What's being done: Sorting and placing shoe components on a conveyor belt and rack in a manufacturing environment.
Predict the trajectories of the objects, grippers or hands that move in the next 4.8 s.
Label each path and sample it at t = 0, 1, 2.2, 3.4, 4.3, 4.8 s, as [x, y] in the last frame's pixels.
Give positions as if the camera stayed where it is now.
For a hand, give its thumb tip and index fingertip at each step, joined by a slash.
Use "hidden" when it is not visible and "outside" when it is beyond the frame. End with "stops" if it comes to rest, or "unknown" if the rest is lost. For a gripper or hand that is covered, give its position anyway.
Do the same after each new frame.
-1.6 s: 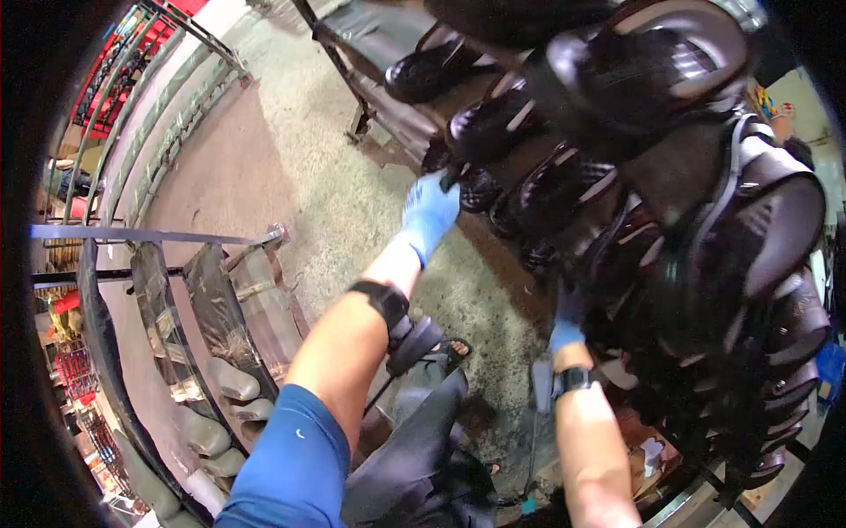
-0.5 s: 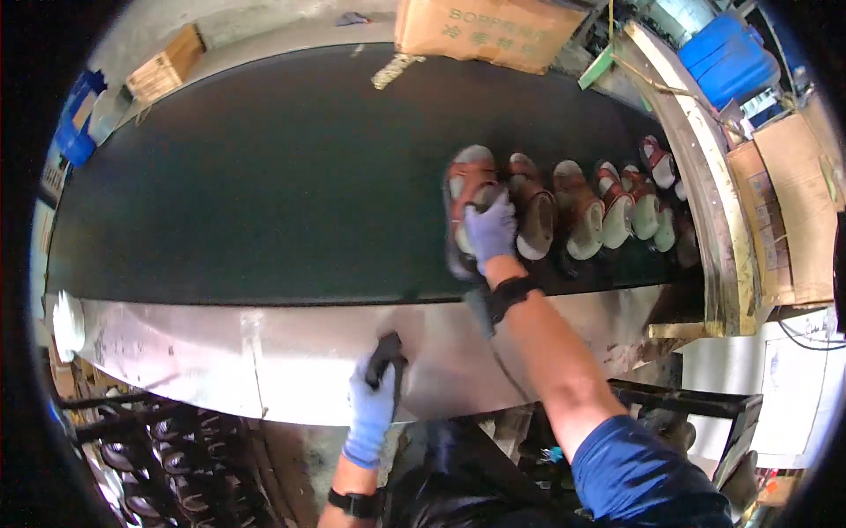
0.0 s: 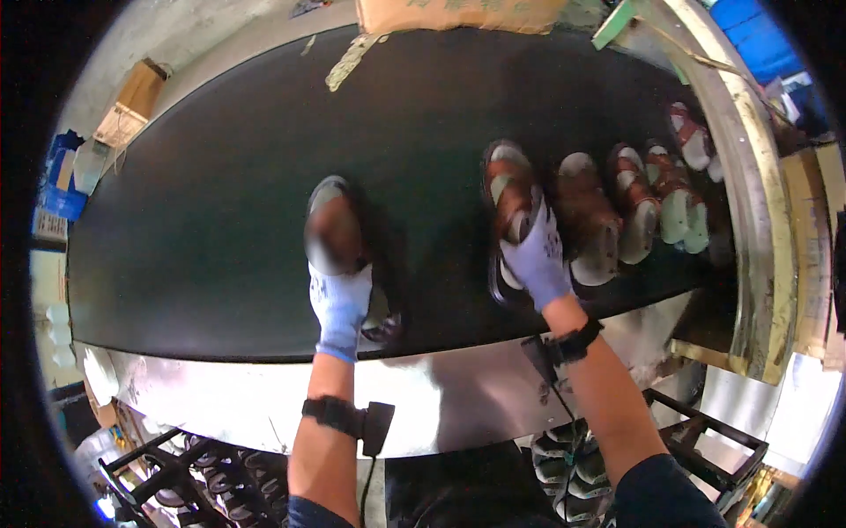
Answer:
brown sandal: [336, 238] [266, 256] stops
brown sandal: [512, 205] [327, 242] stops
brown sandal: [584, 209] [584, 209] hidden [464, 156] [420, 242] [420, 242]
brown sandal: [632, 198] [632, 198] hidden [529, 150] [502, 231] [502, 231]
gray-green shoe last: [336, 257] [381, 377] hidden hidden hidden hidden
gray-green shoe last: [517, 231] [436, 355] hidden hidden hidden hidden
gray-green shoe last: [595, 251] [595, 251] hidden [463, 177] [434, 432] [488, 464]
gray-green shoe last: [637, 232] [637, 232] hidden [535, 169] [483, 430] [488, 484]
left hand: [365, 265]/[312, 230] [382, 427]/[356, 381] [492, 430]/[496, 418] [475, 189]/[455, 137] [434, 460]/[424, 429] [498, 463]/[494, 459]
right hand: [499, 235]/[537, 188] [406, 408]/[450, 377] [508, 445]/[510, 439] [522, 173]/[565, 151] [487, 465]/[497, 438] [484, 486]/[484, 478]

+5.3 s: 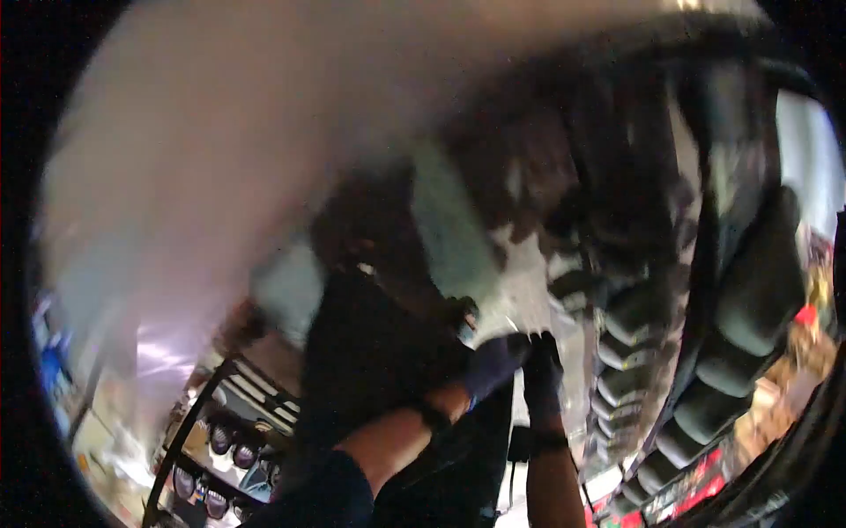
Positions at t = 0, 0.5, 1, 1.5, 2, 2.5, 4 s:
brown sandal: [77, 233] [77, 233] [75, 278] [362, 448] hidden hidden hidden
brown sandal: [116, 162] [116, 162] [116, 212] [381, 406] [303, 353] hidden hidden
brown sandal: [152, 59] [152, 59] [154, 83] [387, 442] [390, 350] [368, 412] hidden
brown sandal: outside outside outside [370, 359] [382, 285] [345, 377] hidden

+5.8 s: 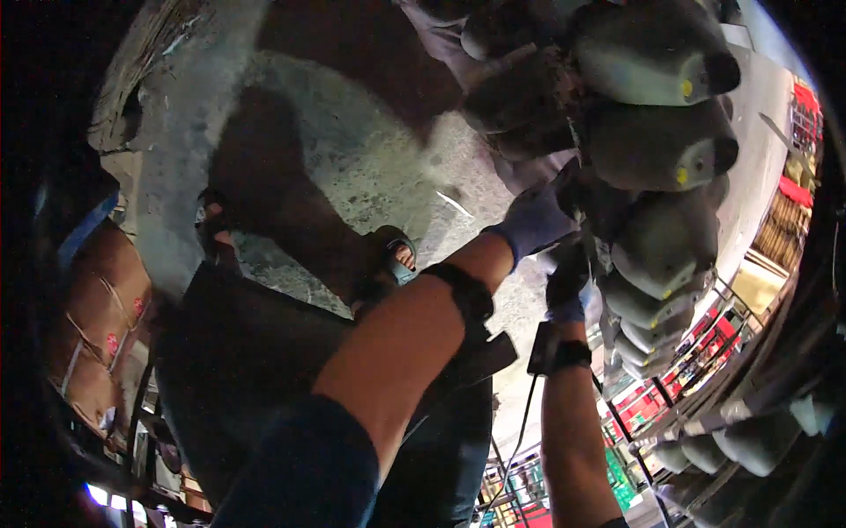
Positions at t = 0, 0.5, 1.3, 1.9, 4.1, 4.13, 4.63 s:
left hand: [583, 223]/[578, 192] [415, 488]/[381, 396] unknown
right hand: [565, 261]/[575, 243] [459, 384]/[464, 294] unknown

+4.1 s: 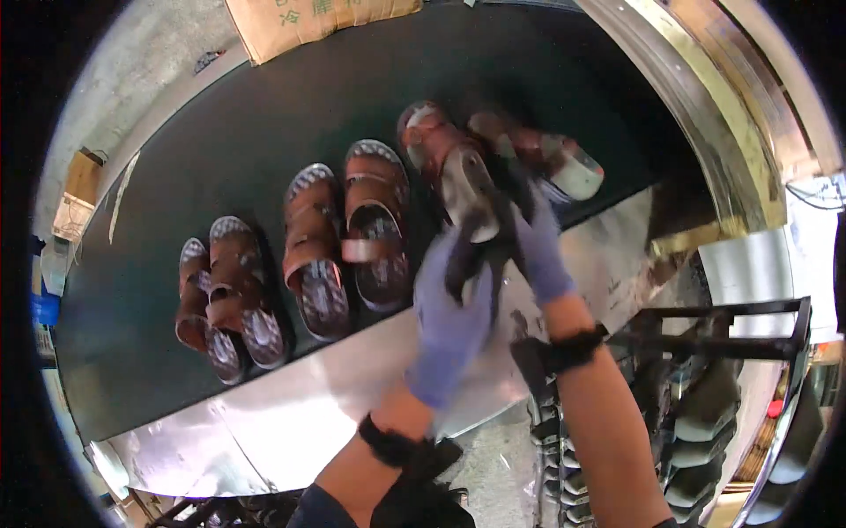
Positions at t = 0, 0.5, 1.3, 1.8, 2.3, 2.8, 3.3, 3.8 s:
brown sandal: [443, 161] [412, 152] [381, 212] stops
brown sandal: [531, 150] [490, 147] [456, 184] stops
gray-green shoe last: [468, 194] [422, 185] [448, 396] outside [522, 513] hidden hidden hidden
gray-green shoe last: [572, 173] [523, 160] [497, 396] outside outside hidden hidden hidden
left hand: [484, 265]/[458, 225] [435, 190]/[387, 151] [440, 444]/[426, 414] outside [526, 521]/[524, 519] [526, 515]/[525, 513] outside/[508, 523] [305, 453]/[287, 434]
right hand: [499, 210]/[506, 181] [523, 164]/[526, 127] [504, 432]/[505, 402] outside outside outside/[519, 527] outside [462, 506]/[462, 488]

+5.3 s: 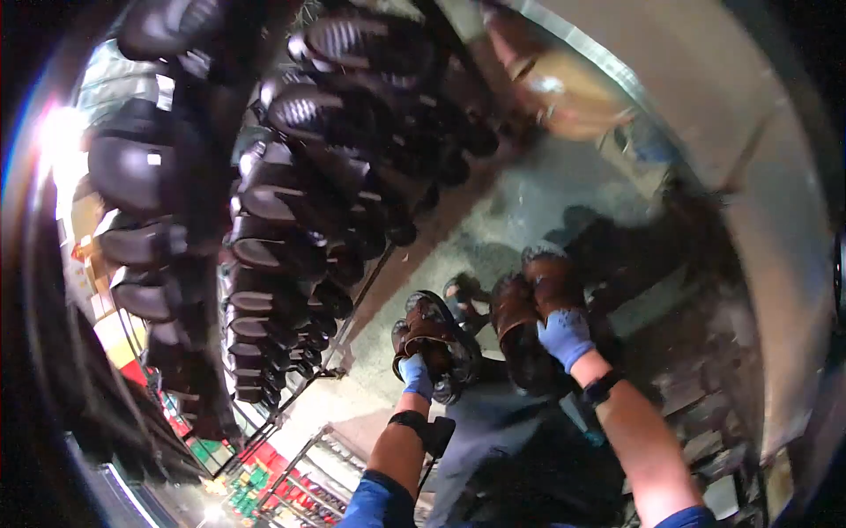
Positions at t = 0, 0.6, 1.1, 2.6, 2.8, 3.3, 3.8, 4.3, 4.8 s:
brown sandal: hidden hidden hidden [436, 368] [389, 371] hidden hidden hidden hidden
brown sandal: hidden hidden hidden [422, 345] [374, 360] hidden hidden hidden hidden
left hand: [418, 349]/[420, 344] [370, 292]/[376, 286] [436, 310]/[437, 298] [485, 441]/[470, 442] [458, 447]/[451, 446] [440, 447]/[443, 445] [453, 374]/[453, 366] [551, 472]/[548, 459] unknown
right hand: [535, 324]/[548, 323] [384, 280]/[385, 275] [562, 359]/[575, 333] [437, 357]/[441, 350] [379, 361]/[374, 356] [374, 330]/[380, 328] [422, 375]/[417, 367] [514, 360]/[515, 344] [482, 329]/[485, 324]

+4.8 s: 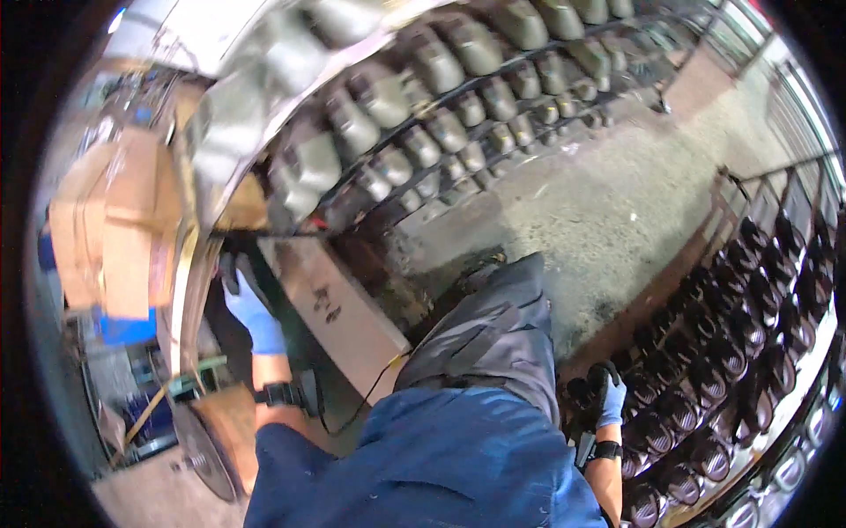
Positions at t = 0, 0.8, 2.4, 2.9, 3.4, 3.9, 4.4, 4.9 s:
metal rack of shoe lasts: [430, 112] [430, 112] [430, 112] [544, 8] outside outside outside outside
left hand: [240, 263]/[229, 256] [207, 215]/[204, 232] [212, 256]/[221, 250] [236, 270]/[241, 255] [269, 168]/[275, 159] [333, 102]/[331, 107] outside outside
right hand: [604, 371]/[602, 365] [612, 354]/[611, 343] [686, 148]/[676, 140] outside outside outside outside outside

